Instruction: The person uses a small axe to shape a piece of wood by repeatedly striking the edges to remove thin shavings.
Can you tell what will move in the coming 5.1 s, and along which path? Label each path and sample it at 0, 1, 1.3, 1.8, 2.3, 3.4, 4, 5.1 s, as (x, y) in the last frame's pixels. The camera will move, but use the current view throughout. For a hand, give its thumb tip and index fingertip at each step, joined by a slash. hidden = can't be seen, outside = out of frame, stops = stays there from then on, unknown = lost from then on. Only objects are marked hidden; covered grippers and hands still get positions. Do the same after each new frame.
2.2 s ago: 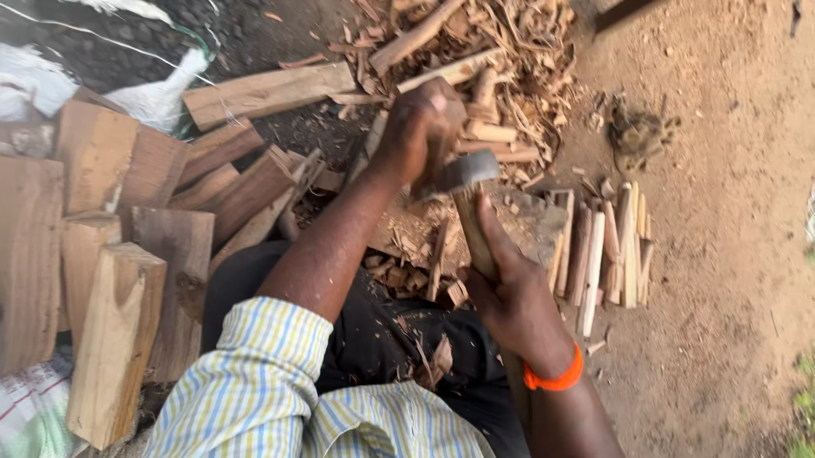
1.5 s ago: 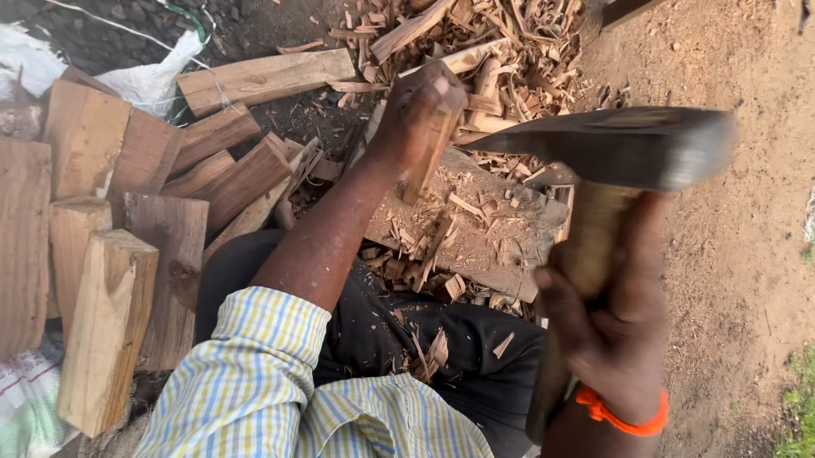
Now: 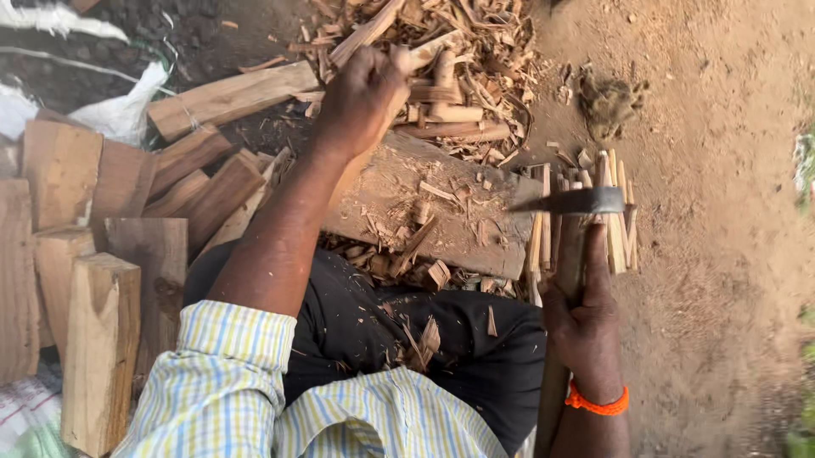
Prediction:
small axe with wooden handle: (570, 261) (551, 277) (554, 286) (559, 298) (566, 304) (571, 303) (568, 294) (567, 302)
narrow reddish-brown piece of wood: (369, 140) (374, 220) stops
left hand: (397, 63)/(393, 83) (419, 256)/(448, 253) (496, 58)/outside (486, 312)/(507, 241) (407, 303)/(417, 267) (438, 305)/(426, 284) (411, 303)/(434, 288) (367, 269)/(360, 251)
right hand: (551, 286)/(607, 231) (523, 300)/(576, 255) (528, 312)/(574, 259) (536, 321)/(586, 265) (540, 324)/(597, 273) (541, 329)/(595, 275) (540, 328)/(585, 271) (537, 326)/(595, 271)

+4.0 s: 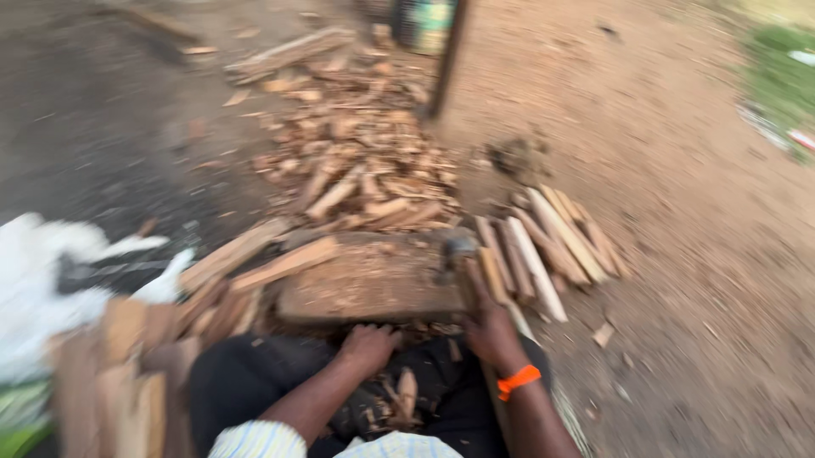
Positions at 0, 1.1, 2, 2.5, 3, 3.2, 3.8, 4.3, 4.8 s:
narrow reddish-brown piece of wood: (285, 265) (285, 265) (285, 265) (285, 265) (285, 265) (285, 265) (285, 265) (279, 257) (320, 228)
left hand: (380, 351)/(399, 334) (352, 343)/(347, 333) (351, 343)/(350, 336) (380, 227)/(374, 209) (371, 360)/(402, 340) (394, 347)/(406, 343) (363, 319)/(365, 303) (324, 263)/(308, 233) (326, 218)/(320, 209)
right hand: (462, 321)/(471, 263) (454, 318)/(471, 258) (452, 319)/(472, 259) (453, 319)/(474, 260) (449, 314)/(469, 254) (450, 315)/(473, 258) (462, 312)/(471, 256) (450, 311)/(468, 255) (448, 309)/(468, 255)

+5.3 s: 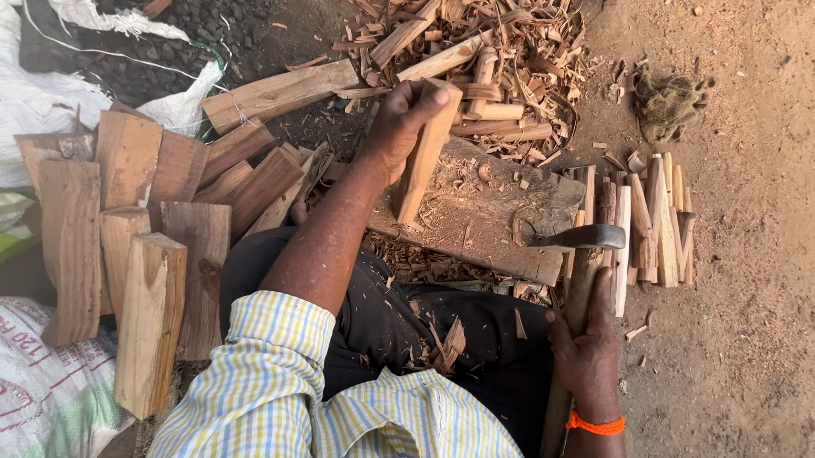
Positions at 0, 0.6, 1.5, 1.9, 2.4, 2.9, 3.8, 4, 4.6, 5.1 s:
small axe with wooden handle: (581, 288) (577, 286) (520, 240) (706, 249) (701, 242) (699, 247) (497, 248) (584, 251) (495, 250) (484, 258)
narrow reddish-brown piece of wood: (427, 153) (423, 158) (413, 154) (411, 157) (409, 158) (408, 162) (399, 155) (399, 159) (396, 160) (389, 154)
left hand: (447, 104)/(439, 96) (439, 103)/(430, 98) (445, 111)/(448, 127) (445, 113)/(453, 127) (441, 109)/(450, 127) (442, 110)/(446, 127) (438, 97)/(444, 102) (432, 99)/(446, 113) (430, 97)/(440, 109) (434, 96)/(438, 95)
right hand: (550, 313)/(611, 267) (546, 316)/(605, 266) (495, 296)/(521, 205) (582, 309)/(653, 244) (545, 293)/(575, 249) (575, 300)/(596, 280) (476, 290)/(476, 247) (525, 304)/(624, 238) (476, 290)/(472, 242) (471, 296)/(494, 233)

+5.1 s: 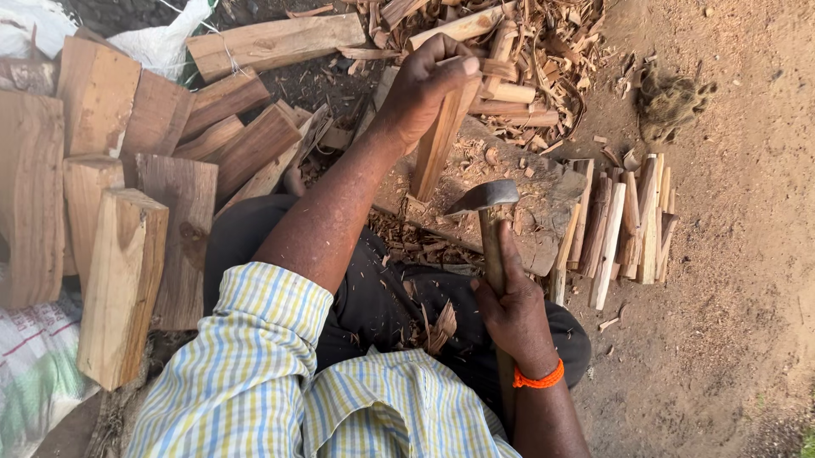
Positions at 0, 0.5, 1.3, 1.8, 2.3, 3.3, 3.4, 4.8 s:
small axe with wooden handle: (494, 248) (494, 248) (663, 250) (530, 233) (523, 225) (549, 274) (549, 274) (525, 248)
narrow reddish-brown piece of wood: (443, 135) (447, 129) (454, 144) (466, 161) (452, 154) (439, 139) (440, 137) (441, 131)
left hand: (468, 70)/(468, 69) (475, 61)/(471, 54) (466, 73)/(485, 95) (466, 100)/(491, 119) (467, 74)/(486, 98) (431, 57)/(457, 89) (437, 60)/(461, 93) (445, 45)/(474, 72)
right hand: (476, 285)/(508, 224) (476, 286)/(511, 225) (578, 283)/(644, 232) (513, 279)/(559, 200) (500, 270)/(547, 186) (498, 281)/(545, 212) (498, 288)/(545, 218) (509, 278)/(556, 239)

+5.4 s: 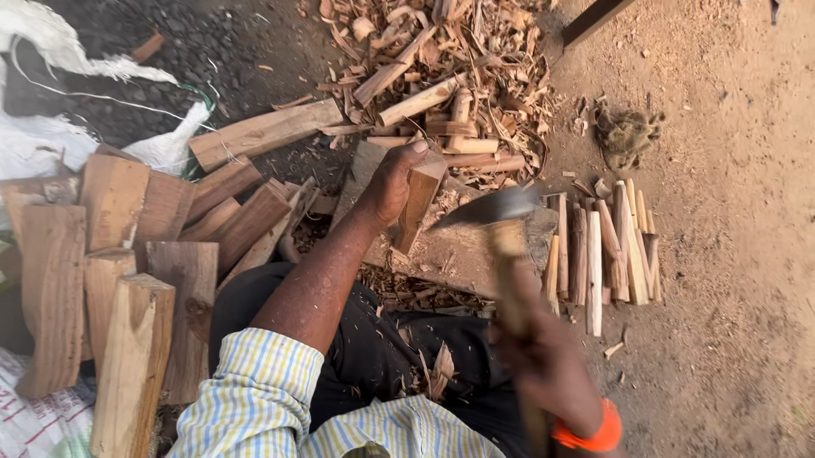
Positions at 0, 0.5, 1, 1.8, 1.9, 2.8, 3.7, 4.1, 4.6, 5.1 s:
small axe with wooden handle: (512, 274) (537, 255) (481, 268) (780, 310) (612, 259) (668, 236) (501, 239) (456, 259) (437, 267) (445, 259)
narrow reddish-brown piece of wood: (418, 204) (417, 211) (418, 207) (418, 211) (416, 212) (410, 196) (405, 190) (406, 183) stops
left hand: (417, 144)/(440, 166) (424, 156)/(444, 175) (425, 159)/(450, 172) (428, 157)/(450, 178) (423, 156)/(451, 166) (410, 135)/(430, 161) (409, 124)/(431, 131) (399, 124)/(425, 144) (393, 119)/(425, 136) (392, 122)/(423, 133)
right hand: (500, 343)/(499, 277) (526, 320)/(557, 243) (493, 318)/(495, 266) (590, 328)/(658, 257) (522, 312)/(554, 244) (570, 306)/(641, 227) (489, 294)/(504, 219) (462, 306)/(467, 245) (457, 312)/(441, 250) (449, 306)/(453, 242)

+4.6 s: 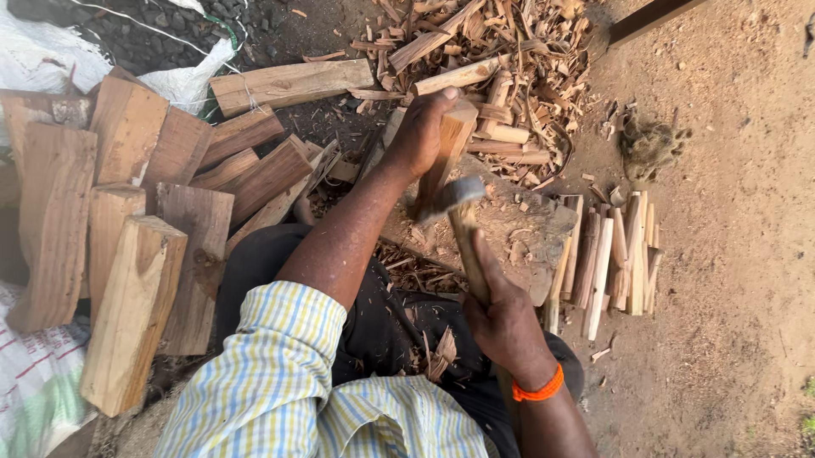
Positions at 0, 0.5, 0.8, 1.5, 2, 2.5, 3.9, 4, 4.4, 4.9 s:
small axe with wooden handle: (470, 252) (480, 245) (609, 254) (464, 258) (512, 262) (566, 247) (597, 253) (762, 275) (582, 237) (537, 241)
narrow reddish-brown piece of wood: (444, 158) (446, 154) (445, 160) (445, 155) (449, 166) (442, 162) (453, 187) (454, 184) (453, 180) (441, 181)
left hand: (447, 89)/(472, 113) (446, 92)/(471, 109) (451, 91)/(470, 108) (447, 88)/(465, 93) (465, 104)/(478, 116) (446, 91)/(469, 115) (475, 122)/(489, 153) (471, 126)/(491, 147) (469, 121)/(485, 148) (447, 119)/(467, 138)
right hand: (483, 301)/(479, 236) (475, 294)/(493, 230) (554, 317)/(623, 254) (465, 301)/(481, 242) (501, 302)/(532, 242) (534, 296)/(615, 234) (567, 310)/(575, 267) (648, 337)/(679, 287) (565, 299)/(619, 231) (513, 293)/(560, 224)

